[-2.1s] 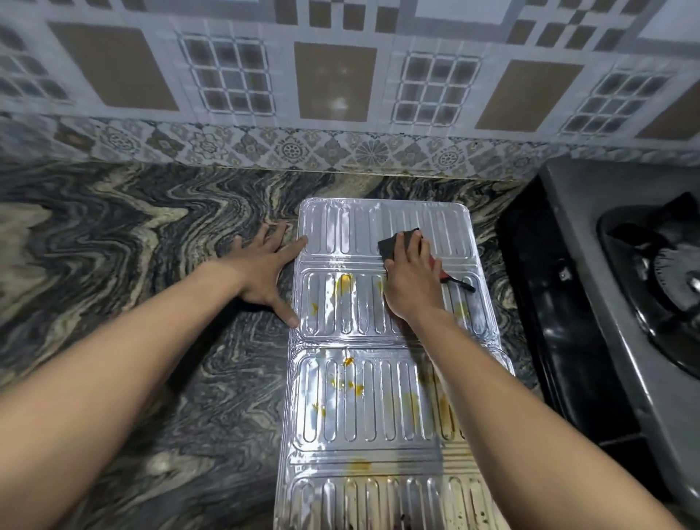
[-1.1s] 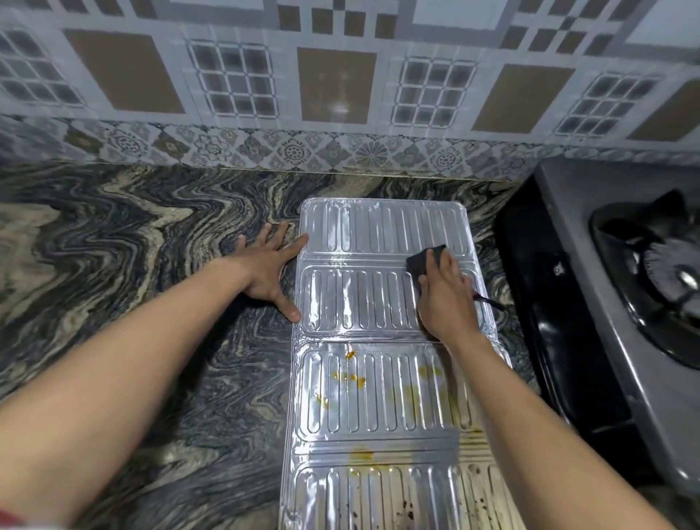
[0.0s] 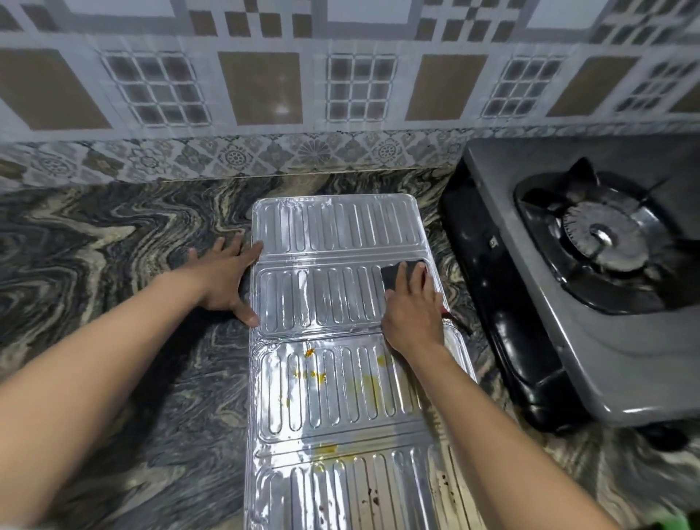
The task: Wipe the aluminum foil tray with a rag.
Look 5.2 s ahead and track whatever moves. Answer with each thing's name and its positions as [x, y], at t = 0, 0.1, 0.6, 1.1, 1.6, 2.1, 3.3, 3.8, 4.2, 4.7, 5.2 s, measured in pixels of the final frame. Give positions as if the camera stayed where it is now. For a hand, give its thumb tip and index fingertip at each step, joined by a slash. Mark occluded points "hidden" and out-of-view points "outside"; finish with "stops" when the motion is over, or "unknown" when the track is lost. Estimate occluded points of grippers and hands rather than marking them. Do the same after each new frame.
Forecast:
black cloth rag: [400, 276] [399, 276] [392, 282] [396, 287] [401, 309] [389, 302] [423, 331] [398, 384] [369, 363] [293, 438] [422, 367]
left hand: [258, 327]/[260, 240] [267, 317]/[264, 246] [269, 376]/[266, 279] [269, 378]/[266, 280] [268, 373]/[273, 277] [281, 385]/[272, 303] [287, 423]/[278, 328] [278, 456]/[279, 333] [270, 464]/[271, 338] [268, 462]/[268, 336] [272, 459]/[270, 335]
right hand: [393, 295]/[409, 261] [390, 290]/[404, 260] [411, 286]/[397, 272] [410, 288]/[398, 276] [406, 328]/[404, 300] [393, 319]/[398, 286] [424, 349]/[435, 313] [401, 414]/[412, 364] [370, 394]/[380, 341] [314, 448]/[282, 413] [429, 393]/[434, 347]

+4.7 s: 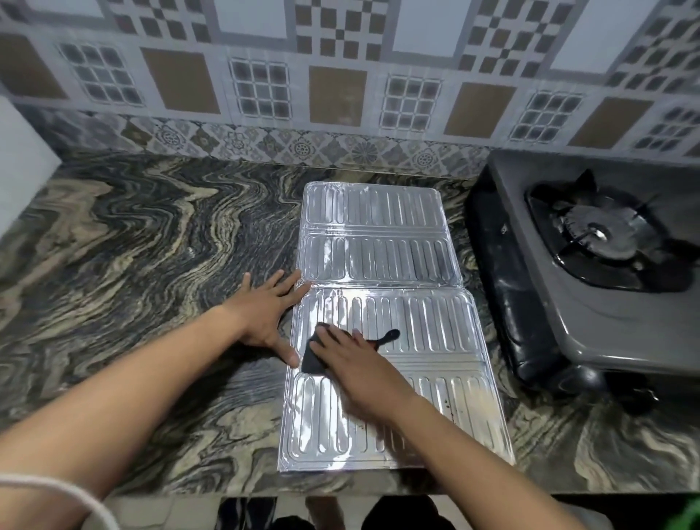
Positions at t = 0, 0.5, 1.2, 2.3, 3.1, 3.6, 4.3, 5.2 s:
black cloth rag: [318, 354] [431, 324] [428, 335] [353, 366] [389, 403] [327, 426] [417, 359] [394, 397]
left hand: [297, 366]/[309, 280] [300, 365]/[310, 280] [306, 366]/[315, 281] [296, 414]/[308, 311] [289, 421]/[306, 311] [292, 420]/[307, 311] [296, 418]/[306, 310] [300, 417]/[310, 310]
right hand: [334, 366]/[313, 333] [434, 346]/[444, 309] [434, 355]/[442, 318] [364, 403]/[367, 343] [407, 429]/[391, 379] [343, 455]/[324, 399] [422, 391]/[430, 340] [402, 406]/[398, 383]

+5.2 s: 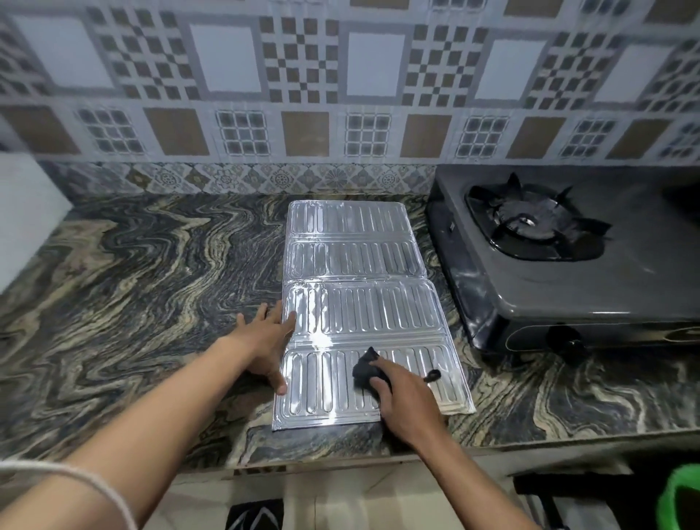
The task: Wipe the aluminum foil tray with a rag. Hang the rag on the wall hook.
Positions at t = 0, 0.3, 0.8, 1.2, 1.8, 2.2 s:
black cloth rag: [369, 370] [394, 336] [444, 264] [485, 203] [444, 44] outside
left hand: [287, 396]/[293, 308] [377, 327]/[381, 307] [427, 239]/[434, 206] [460, 153]/[460, 146] outside outside
right hand: [375, 376]/[371, 359] [402, 325]/[393, 317] [459, 252]/[450, 218] [500, 172]/[485, 144] [464, 14]/[461, 22] outside

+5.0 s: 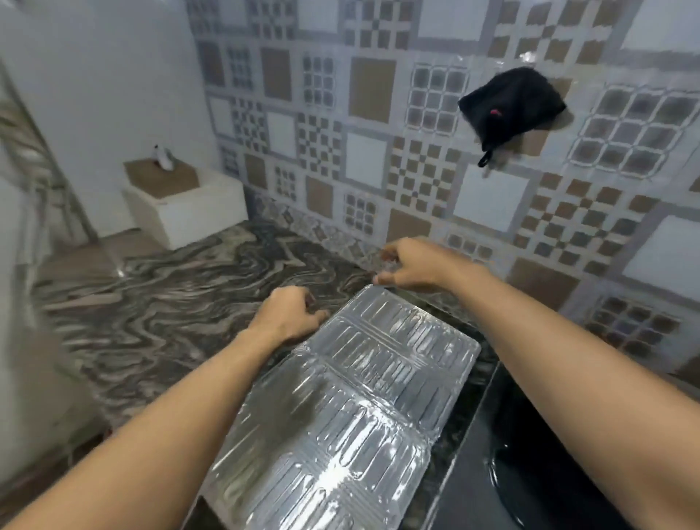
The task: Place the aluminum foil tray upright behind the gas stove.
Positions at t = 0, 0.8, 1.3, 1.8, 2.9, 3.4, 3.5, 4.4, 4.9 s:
ribbed aluminum foil tray: [363, 393] [364, 397] [359, 379] [364, 347] [434, 316] [519, 312] [538, 313] outside outside
left hand: [330, 314]/[313, 313] [285, 424]/[240, 391] [268, 373]/[232, 336] [248, 286]/[245, 275] [324, 287]/[298, 251] [352, 290]/[405, 253] [364, 286]/[412, 244] [494, 269]/[539, 238] [540, 292]/[553, 256]
right hand: [372, 280]/[384, 257] [328, 387]/[297, 342] [319, 324]/[318, 297] [362, 266]/[353, 264] [425, 253]/[390, 227] [489, 244]/[457, 220] [503, 245]/[472, 222] [663, 263]/[610, 232] [654, 297]/[663, 249]

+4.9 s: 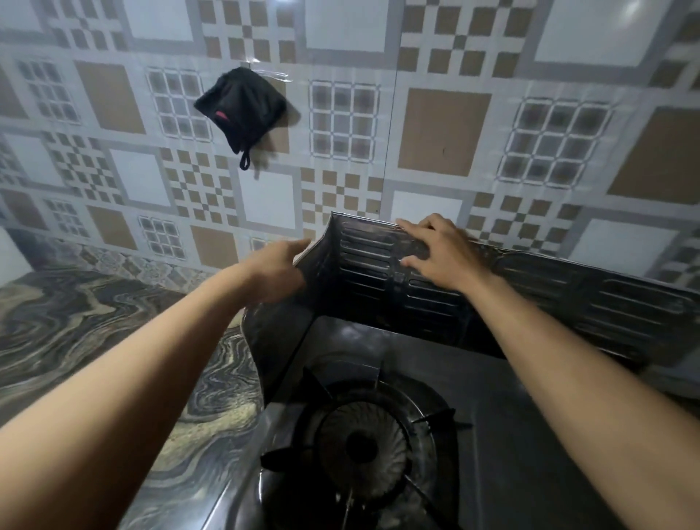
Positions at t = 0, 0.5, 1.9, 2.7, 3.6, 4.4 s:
ribbed aluminum foil tray: [468, 306] [463, 302] [449, 262] [450, 270] [469, 287] [456, 290]
left hand: [298, 281]/[313, 243] [296, 279]/[310, 231] [300, 269]/[296, 259] [290, 298]/[282, 270] [287, 280]/[292, 247] [406, 297]/[409, 252]
right hand: [402, 259]/[400, 218] [408, 263]/[401, 219] [318, 225]/[317, 221] [311, 252]/[305, 211] [374, 268]/[369, 230] [482, 278]/[462, 243]

